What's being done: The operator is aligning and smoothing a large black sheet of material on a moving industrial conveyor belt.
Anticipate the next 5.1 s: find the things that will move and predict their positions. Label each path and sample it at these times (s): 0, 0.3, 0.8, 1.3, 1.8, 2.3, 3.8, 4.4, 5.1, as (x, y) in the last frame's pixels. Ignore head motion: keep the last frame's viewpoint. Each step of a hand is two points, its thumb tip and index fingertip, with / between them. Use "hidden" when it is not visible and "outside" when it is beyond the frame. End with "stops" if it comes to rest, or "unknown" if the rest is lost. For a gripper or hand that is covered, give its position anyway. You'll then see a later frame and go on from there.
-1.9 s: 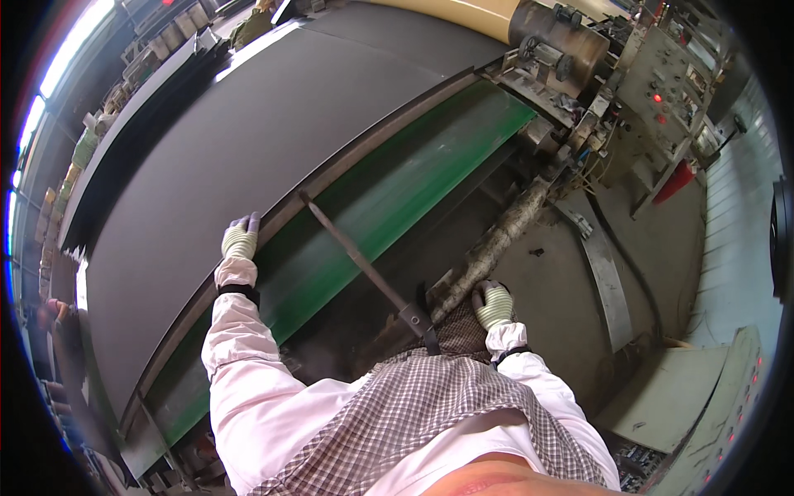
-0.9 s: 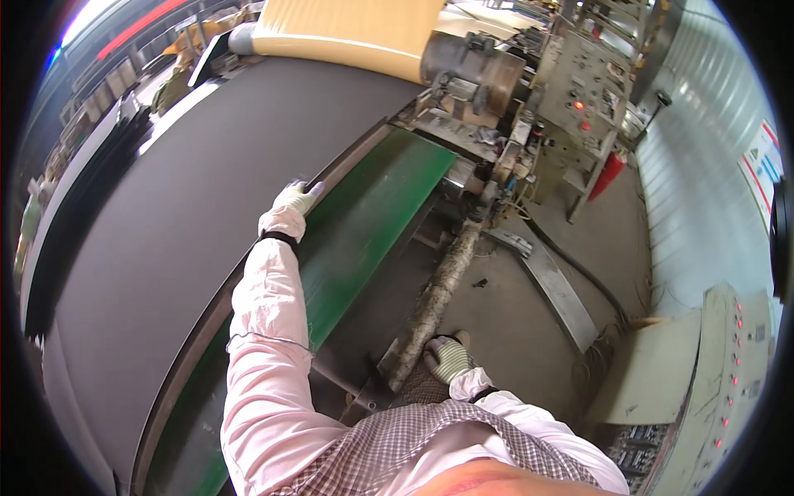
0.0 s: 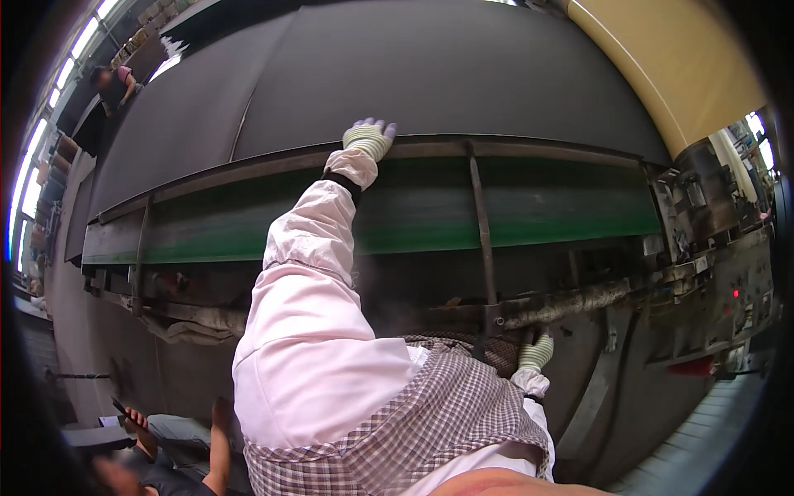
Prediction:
large black sheet: (434, 68) (669, 122) (669, 122) (669, 122) (669, 122) (669, 122) hidden hidden hidden
large black sheet: (180, 118) (214, 109) (269, 87) (387, 55) (402, 58) (447, 71) (553, 96) (442, 75) (639, 106)
large black sheet: hidden hidden hidden hidden hidden hidden (201, 99) (201, 99) (290, 73)
left hand: (388, 127)/(377, 122) (337, 124)/(319, 112) (386, 128)/(380, 116) (493, 131)/(477, 124) (344, 117)/(329, 109) (360, 115)/(348, 110) (424, 120)/(432, 113) (397, 128)/(381, 121) (407, 128)/(405, 119)

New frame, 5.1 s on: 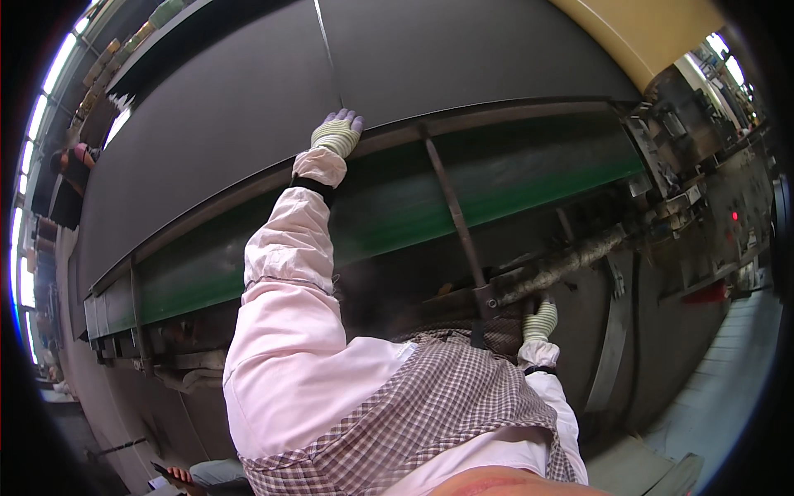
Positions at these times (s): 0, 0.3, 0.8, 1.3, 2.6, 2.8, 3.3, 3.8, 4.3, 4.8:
large black sheet: (211, 112) (276, 71) (376, 39) (366, 48) (467, 34) (420, 43) (330, 76) (595, 47) stops
large black sheet: hidden hidden hidden hidden (130, 162) (130, 162) (130, 162) (162, 158) (222, 114) (288, 76)
left hand: (357, 124)/(354, 116) (423, 107)/(412, 102) (411, 105)/(401, 88) (308, 134)/(294, 131) (478, 103)/(468, 99) (427, 109)/(436, 98) (308, 136)/(297, 134) (291, 143)/(273, 131) (386, 114)/(371, 106) (305, 124)/(287, 118)

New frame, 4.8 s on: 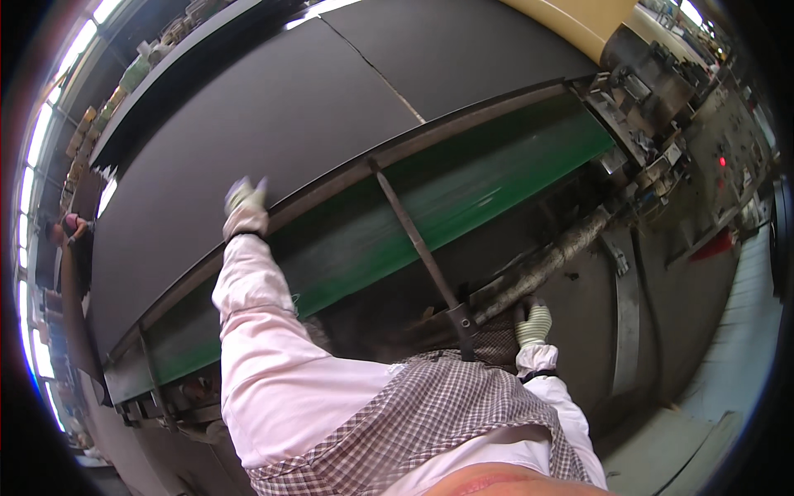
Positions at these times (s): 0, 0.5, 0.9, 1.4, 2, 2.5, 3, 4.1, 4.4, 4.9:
large black sheet: (236, 143) (260, 122) (314, 100) (353, 80) (314, 116) (281, 125) (478, 47) stops
large black sheet: hidden hidden hidden (119, 258) (119, 258) (119, 258) (142, 228) (238, 141) (275, 123) (295, 103)
left hand: (269, 178)/(253, 175) (274, 186)/(258, 185) (320, 169)/(302, 171) (426, 128)/(396, 128) (401, 136)/(401, 126) (297, 179)/(289, 172) (243, 210)/(227, 201) (413, 120)/(397, 117) (350, 139)/(337, 125) (290, 175)/(279, 171)

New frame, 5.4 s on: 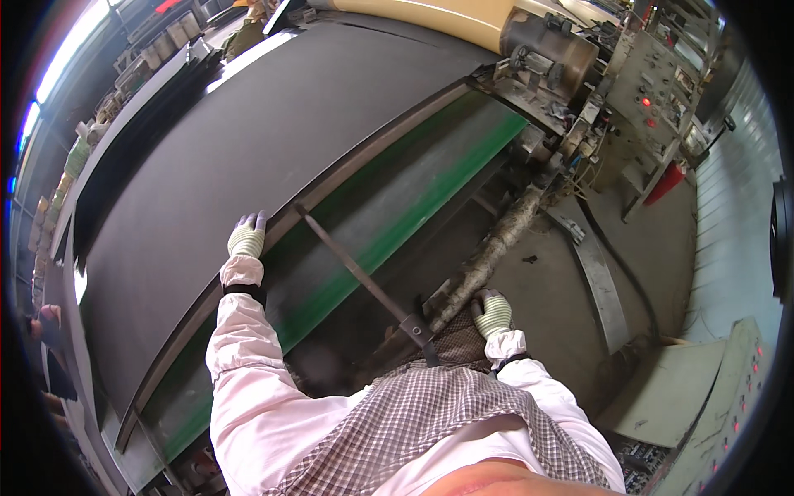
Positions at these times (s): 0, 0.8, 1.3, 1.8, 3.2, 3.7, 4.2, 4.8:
large black sheet: (236, 155) (295, 110) (188, 224) (360, 61) (360, 61) (360, 61) (360, 61) hidden
large black sheet: (68, 310) (68, 310) (68, 310) (108, 334) (194, 187) (209, 179) (240, 156) (283, 111)
left hand: (261, 216)/(252, 214) (362, 151)/(353, 144) (215, 257)/(203, 260) (220, 248)/(201, 244) (243, 212)/(230, 208) (223, 243)/(215, 243) (254, 219)/(247, 224) (355, 157)/(330, 162)

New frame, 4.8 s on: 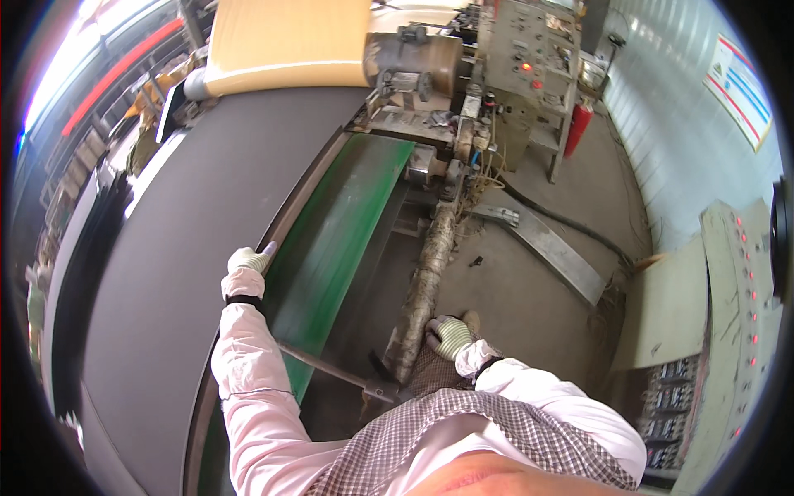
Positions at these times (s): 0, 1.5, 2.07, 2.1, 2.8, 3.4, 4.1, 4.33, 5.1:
large black sheet: (186, 236) (246, 184) (246, 184) (246, 184) (246, 184) (246, 184) hidden hidden hidden
large black sheet: (105, 459) (129, 452) (136, 382) (136, 375) (155, 319) (162, 288) (195, 251) (190, 247) (178, 283)
left hand: (269, 246)/(250, 258) (197, 368)/(186, 366) (228, 290)/(226, 298) (231, 285)/(229, 293) (202, 335)/(188, 329) (223, 326)/(210, 329) (282, 228)/(272, 229) (280, 230)/(268, 225) (202, 356)/(194, 352)
right hand: (430, 339)/(432, 330) (440, 322)/(441, 314) (438, 327)/(439, 321) (438, 328)/(439, 322) (436, 332)/(437, 325) (433, 332)/(434, 324) (434, 335)/(435, 327) (437, 331)/(437, 324) (442, 320)/(443, 313)

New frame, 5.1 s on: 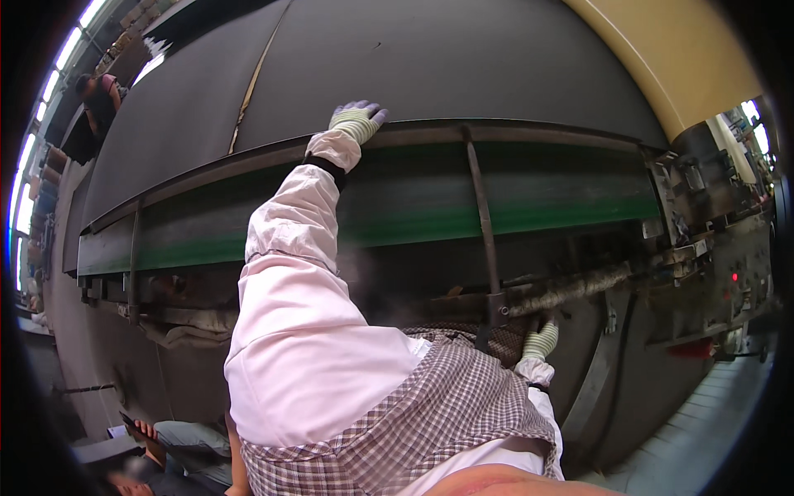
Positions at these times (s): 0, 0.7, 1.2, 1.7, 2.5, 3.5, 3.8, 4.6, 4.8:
large black sheet: (434, 56) (500, 68) (550, 74) (577, 83) (577, 83) hidden hidden hidden hidden
large black sheet: (174, 112) (230, 88) (321, 56) (380, 48) (484, 50) (462, 66) (430, 75) (479, 58) (479, 58)
large black sheet: hidden hidden hidden hidden hidden (156, 116) (156, 116) (199, 96) (228, 92)
left hand: (378, 114)/(369, 104) (355, 118)/(336, 92) (479, 109)/(460, 82) (339, 122)/(321, 115) (430, 113)/(414, 101) (546, 125)/(533, 111) (372, 115)/(363, 101) (313, 123)/(297, 111) (349, 118)/(336, 106)

